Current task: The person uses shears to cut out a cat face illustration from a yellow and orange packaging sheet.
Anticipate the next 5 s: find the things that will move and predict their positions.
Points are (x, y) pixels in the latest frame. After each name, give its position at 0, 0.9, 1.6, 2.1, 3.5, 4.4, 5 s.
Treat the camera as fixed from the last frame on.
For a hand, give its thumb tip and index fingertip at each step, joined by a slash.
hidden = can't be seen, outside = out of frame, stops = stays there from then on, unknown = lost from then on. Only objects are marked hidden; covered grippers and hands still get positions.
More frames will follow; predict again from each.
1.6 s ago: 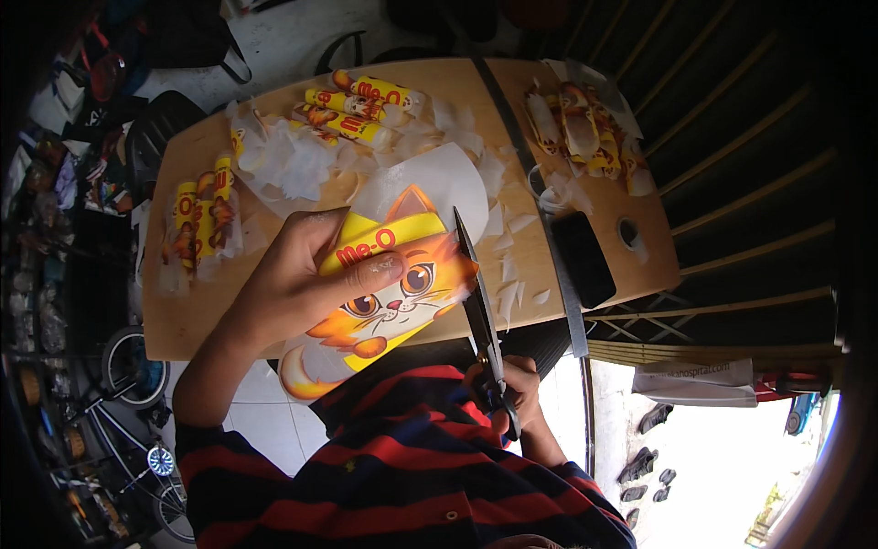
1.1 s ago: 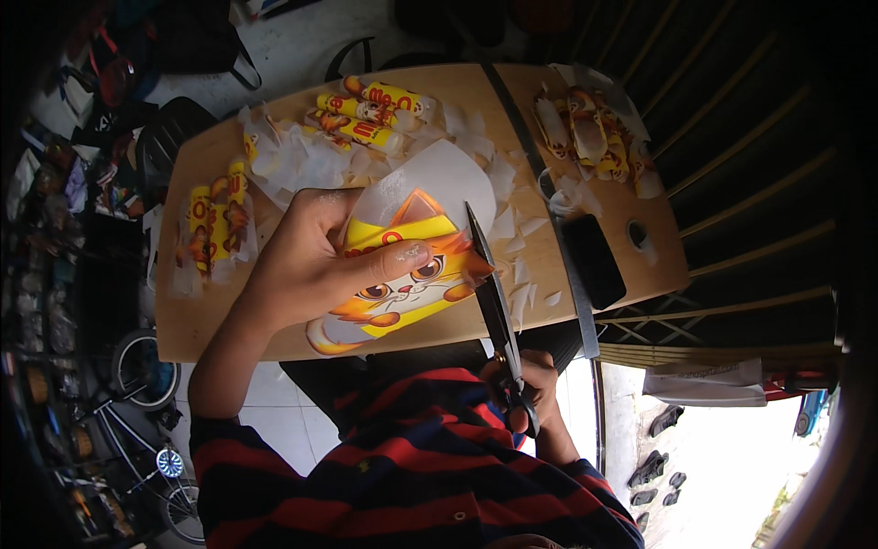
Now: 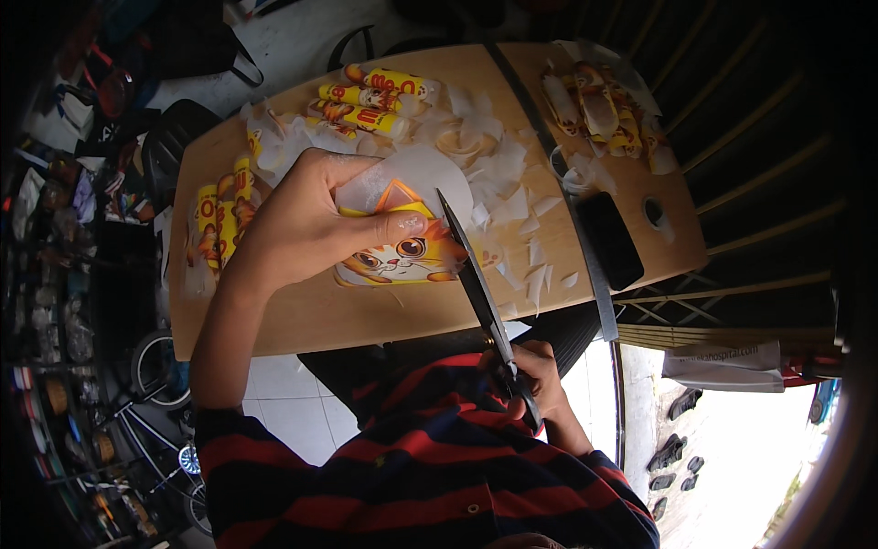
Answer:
black shears: (494, 324) (499, 319) (518, 306) (483, 328) (502, 314) (537, 282) (496, 353)
yellow and orange cat-print packaging sheet: (403, 233) (390, 247) (389, 231) (406, 233) (434, 242) (447, 261) (361, 274)
left hand: (416, 234)/(408, 216) (430, 240)/(426, 182) (399, 197)/(370, 190) (398, 204)/(374, 150) (455, 204)/(418, 170) (468, 237)/(443, 189) (394, 279)/(443, 234)
right hand: (503, 428)/(486, 369) (522, 427)/(499, 365) (536, 405)/(498, 360) (519, 444)/(472, 390) (491, 412)/(483, 348) (536, 375)/(508, 342) (532, 439)/(510, 382)

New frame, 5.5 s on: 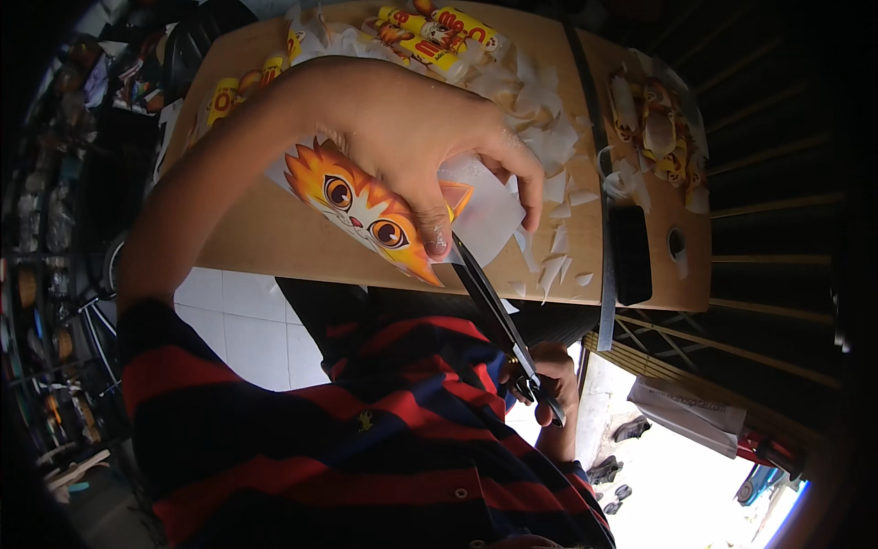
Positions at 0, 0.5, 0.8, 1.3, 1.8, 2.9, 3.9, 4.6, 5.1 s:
black shears: (508, 332) (509, 336) (516, 343) (511, 346) (517, 345) (511, 342) (501, 293) (487, 287) (502, 284)
yellow and orange cat-print packaging sheet: (381, 213) (406, 225) (401, 230) (392, 236) (402, 233) (406, 231) (430, 176) (428, 190) (443, 190)
left hand: (425, 252)/(519, 222) (489, 246)/(517, 240) (497, 265)/(514, 263) (485, 283)/(507, 281) (516, 303)/(543, 293) (513, 273)/(533, 267) (453, 104)/(467, 100) (450, 105)/(456, 106) (467, 146)/(459, 114)
right hand: (545, 432)/(504, 378) (537, 432)/(502, 386) (544, 440)/(508, 392) (541, 443)/(503, 391) (544, 448)/(507, 393) (546, 446)/(506, 382) (510, 400)/(474, 359) (458, 386)/(472, 331) (497, 392)/(481, 329)

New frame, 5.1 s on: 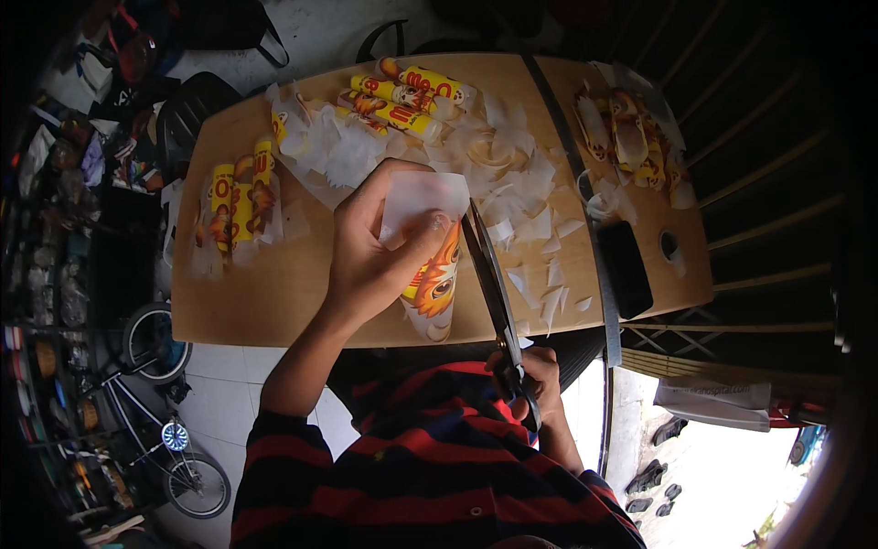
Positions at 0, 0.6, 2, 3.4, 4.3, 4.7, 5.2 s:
black shears: (503, 327) (517, 324) (524, 296) (487, 379) (502, 366) (495, 366) (490, 361)
yellow and orange cat-print packaging sheet: (431, 261) (439, 288) (441, 305) (395, 258) (413, 256) stops
left hand: (444, 218)/(433, 189) (462, 227)/(461, 187) (473, 262)/(476, 146) (420, 270)/(433, 249) (435, 275)/(468, 246) (444, 269)/(470, 249) (444, 271)/(470, 254)
right hand: (512, 424)/(492, 370) (514, 424)/(504, 361) (524, 396)/(507, 346) (483, 434)/(486, 405) (506, 427)/(507, 403) (498, 424)/(500, 404) (494, 420)/(495, 398)

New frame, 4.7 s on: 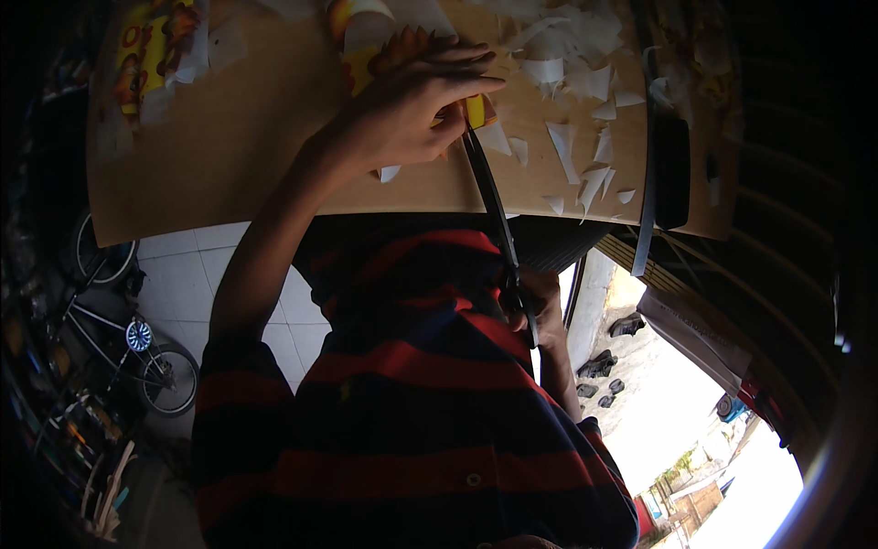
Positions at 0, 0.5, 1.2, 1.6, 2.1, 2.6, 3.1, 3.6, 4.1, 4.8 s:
black shears: (503, 244) (498, 237) (498, 236) (497, 233) (498, 234) (490, 227) (492, 213) stops
yellow and orange cat-print packaging sheet: (412, 80) (408, 82) (407, 83) (407, 82) (408, 81) (387, 96) (379, 100) (384, 122) stops
left hand: (455, 106)/(500, 84) (454, 107)/(497, 91) (449, 110)/(496, 91) (449, 109)/(497, 91) (449, 109)/(497, 90) (455, 119)/(489, 80) (450, 136)/(453, 81) (460, 159)/(453, 103) (459, 153)/(457, 101) (469, 161)/(463, 118)
right hand: (507, 328)/(500, 291) (503, 323)/(495, 283) (502, 317)/(492, 279) (480, 315)/(491, 272) (500, 312)/(494, 282) (475, 304)/(483, 271) (507, 307)/(488, 271) (509, 306)/(484, 275) (512, 306)/(486, 266) (500, 298)/(476, 267)

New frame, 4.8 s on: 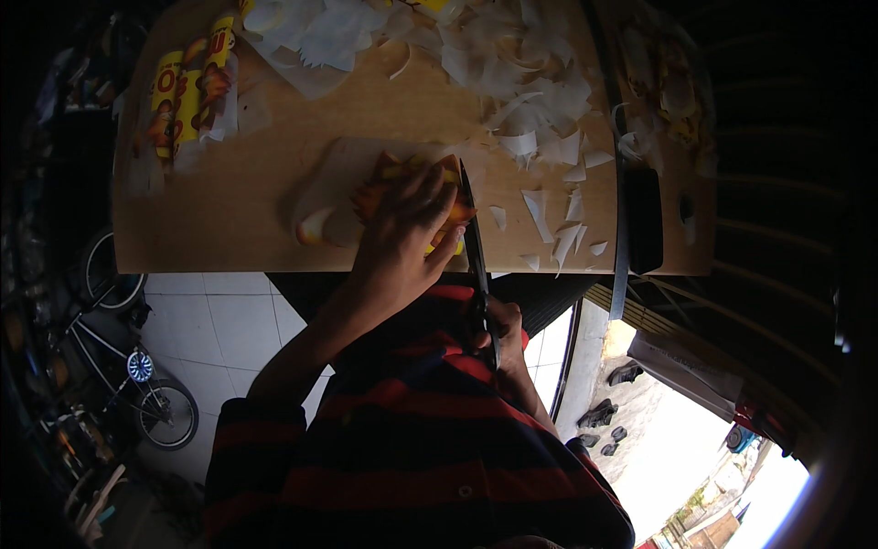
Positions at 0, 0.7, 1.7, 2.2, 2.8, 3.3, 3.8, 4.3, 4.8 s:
black shears: (479, 272) (487, 264) (497, 293) (509, 277) (492, 275) (473, 317) (487, 325) (462, 320) (505, 293)
yellow and orange cat-print packaging sheet: (387, 199) (384, 201) (347, 209) (335, 220) (332, 175) (458, 158) (459, 155) (424, 160) (426, 113)
left hand: (456, 228)/(451, 191) (453, 240)/(463, 212) (405, 254)/(396, 245) (369, 242)/(346, 196) (306, 201)/(315, 174) (420, 180)/(430, 154) (416, 193)/(446, 167) (365, 161)/(371, 126) (430, 182)/(445, 152)
right hand: (484, 344)/(466, 320) (488, 333)/(486, 321) (497, 367)/(492, 342) (501, 353)/(504, 327) (487, 338)/(495, 316) (509, 413)/(467, 364) (512, 409)/(476, 372) (470, 408)/(457, 357) (520, 376)/(483, 346)

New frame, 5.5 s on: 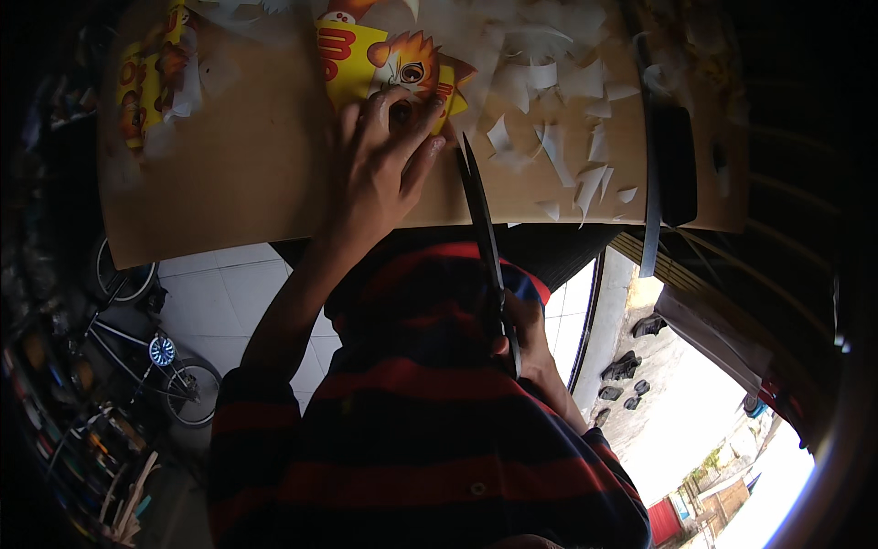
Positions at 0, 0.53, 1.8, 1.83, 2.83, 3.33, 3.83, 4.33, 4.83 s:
black shears: (490, 261) (493, 247) (495, 243) (496, 243) (499, 241) (516, 238) (512, 241) (509, 240) (505, 240)
yellow and orange cat-print packaging sheet: (397, 75) (399, 84) (401, 88) (401, 88) (406, 90) (416, 91) (417, 93) (409, 100) (407, 106)
left hand: (436, 143)/(447, 102) (439, 141)/(445, 102) (438, 153)/(451, 119) (436, 153)/(450, 122) (447, 167)/(454, 148) (451, 167)/(456, 154) (451, 166)/(456, 155) (452, 173)/(458, 157) (454, 163)/(465, 142)
right hand: (490, 348)/(485, 312) (479, 334)/(482, 301) (496, 329)/(488, 297) (497, 329)/(488, 296) (485, 327)/(485, 298) (514, 324)/(514, 284) (505, 326)/(513, 288) (499, 322)/(507, 293) (494, 323)/(501, 295)

